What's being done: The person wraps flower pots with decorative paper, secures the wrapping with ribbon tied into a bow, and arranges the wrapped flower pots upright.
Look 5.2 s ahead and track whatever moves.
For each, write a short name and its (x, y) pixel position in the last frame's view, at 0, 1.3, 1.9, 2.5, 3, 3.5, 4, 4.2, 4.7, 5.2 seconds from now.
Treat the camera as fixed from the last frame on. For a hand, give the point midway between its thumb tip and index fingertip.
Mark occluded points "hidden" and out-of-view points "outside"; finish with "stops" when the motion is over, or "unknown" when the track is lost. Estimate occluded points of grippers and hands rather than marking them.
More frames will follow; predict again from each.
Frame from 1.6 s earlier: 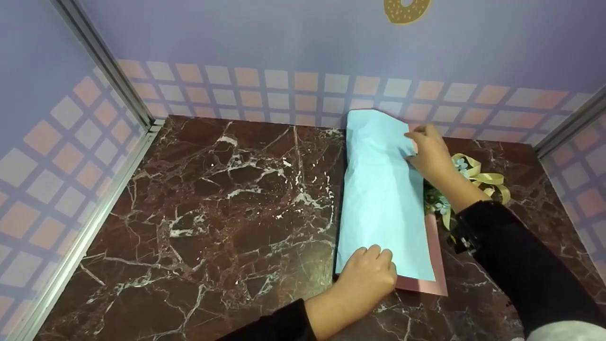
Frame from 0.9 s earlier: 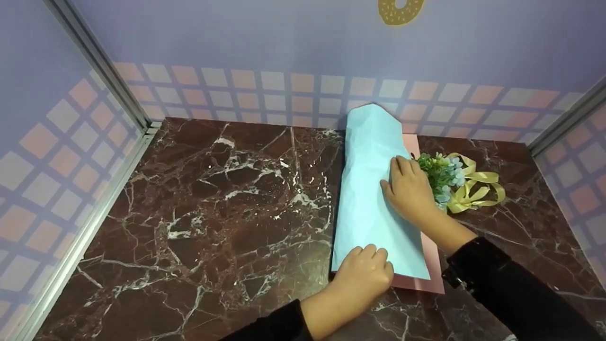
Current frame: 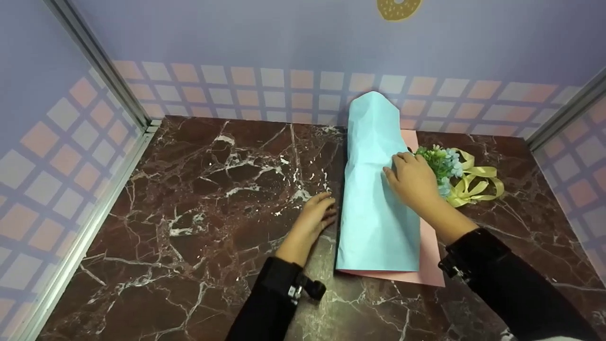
blue and pink wrapping paper: (381, 194) (382, 195) (383, 197) (386, 193) (391, 197) (389, 187) (389, 180) stops
flower pot with blue flowers: (438, 169) (438, 169) (438, 169) (433, 154) (427, 144) (405, 136) (398, 133) (399, 133) (401, 133) (389, 133)
left hand: (329, 192) (312, 186) (342, 219) (355, 245) (378, 249) (429, 251) (416, 229) (355, 188) (308, 156) (303, 173)

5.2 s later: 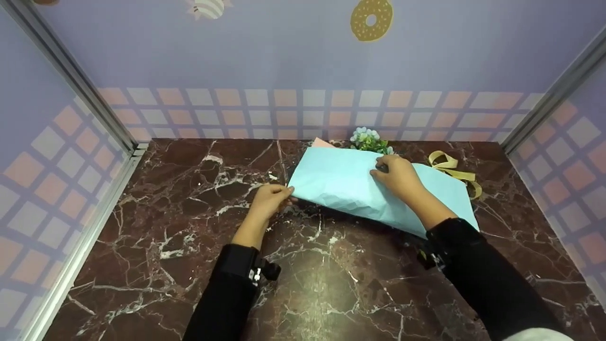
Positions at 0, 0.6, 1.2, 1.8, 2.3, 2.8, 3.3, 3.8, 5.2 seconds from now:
blue and pink wrapping paper: (374, 189) (345, 209) (337, 212) (336, 217) (335, 216) (339, 218) (342, 217) (345, 217) (351, 213)
flower pot with blue flowers: (369, 144) (333, 160) (326, 164) (325, 166) (325, 168) (337, 166) (341, 167) (331, 167) (328, 166)
left hand: (291, 187) (257, 226) (254, 199) (317, 185) (316, 186) (325, 186) (335, 184) (334, 187) (307, 193)
right hand: (369, 166) (336, 185) (325, 189) (320, 192) (334, 188) (342, 193) (347, 189) (345, 189) (318, 198)

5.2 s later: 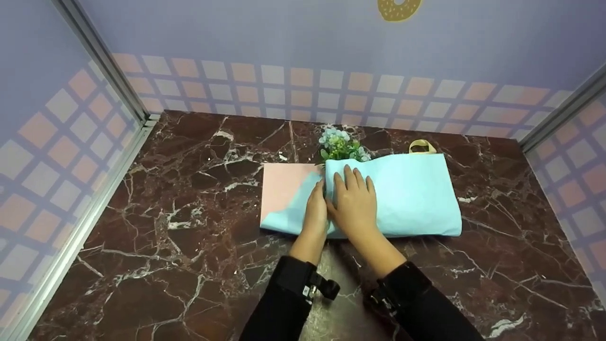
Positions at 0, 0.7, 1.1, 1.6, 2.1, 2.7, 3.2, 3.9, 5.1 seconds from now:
left hand: (317, 175) (318, 174) (317, 177) (294, 183) (270, 198) (267, 210) (271, 208) (267, 209) (292, 192)

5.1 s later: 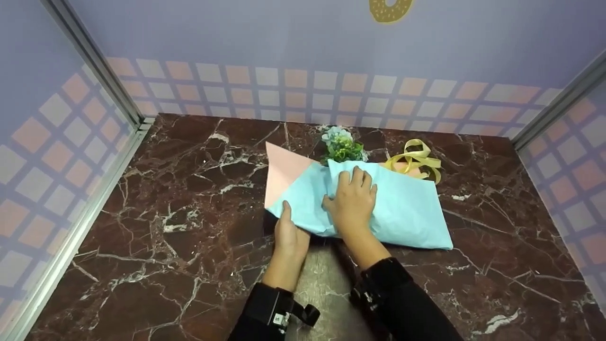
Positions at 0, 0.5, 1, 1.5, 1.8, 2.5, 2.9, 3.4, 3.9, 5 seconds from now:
flower pot with blue flowers: (343, 150) (341, 151) (338, 152) (336, 151) (337, 150) (343, 150) (344, 149) (348, 152) (345, 151) (322, 136)
left hand: (288, 193) (290, 192) (294, 190) (300, 192) (306, 190) (324, 192) (327, 187) (333, 201) (312, 174) (338, 170)
right hand: (331, 185) (327, 185) (322, 186) (330, 180) (339, 177) (336, 179) (340, 177) (346, 177) stops

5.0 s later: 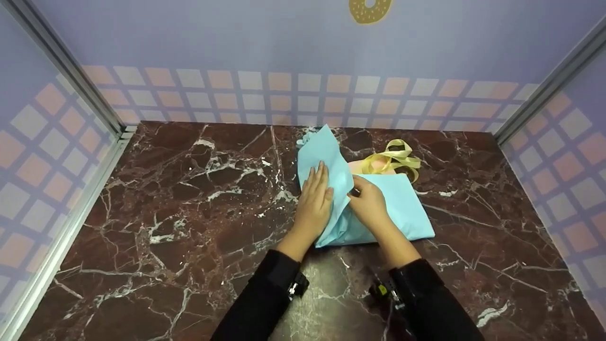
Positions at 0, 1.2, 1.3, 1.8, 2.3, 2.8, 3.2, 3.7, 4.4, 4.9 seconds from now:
left hand: (326, 172) (340, 171) (340, 171) (338, 170) (338, 174) (337, 176) (330, 170) (331, 168) (344, 168) (353, 180)
right hand: (336, 182) (360, 200) (363, 204) (364, 214) (347, 181) (318, 167) (325, 160) (330, 162) (342, 163) (351, 171)

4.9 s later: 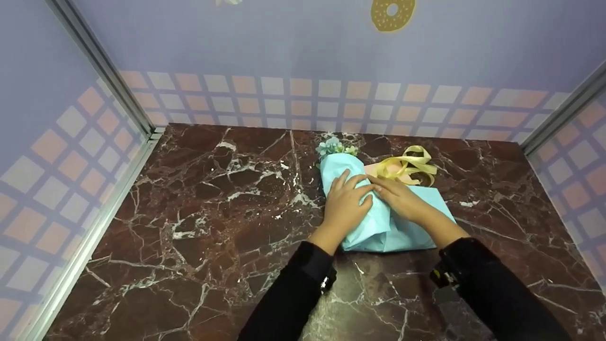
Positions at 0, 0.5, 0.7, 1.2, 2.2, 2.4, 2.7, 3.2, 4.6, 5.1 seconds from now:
blue and pink wrapping paper: (379, 212) (379, 210) (378, 210) (380, 209) (382, 208) (384, 209) (385, 209) (381, 209) (372, 208) (361, 210)
flower pot with blue flowers: (335, 148) (334, 148) (334, 148) (333, 148) (334, 148) (335, 148) (337, 147) (338, 148) (350, 144) (340, 146)
yellow ribbon: (407, 167) (405, 166) (413, 164) (425, 165) (450, 166) (466, 171) stops
left hand: (370, 186) (369, 190) (370, 191) (368, 190) (368, 191) (369, 191) (370, 192) (372, 191) (334, 187) (329, 186)
right hand: (368, 177) (375, 183) (387, 180) unknown

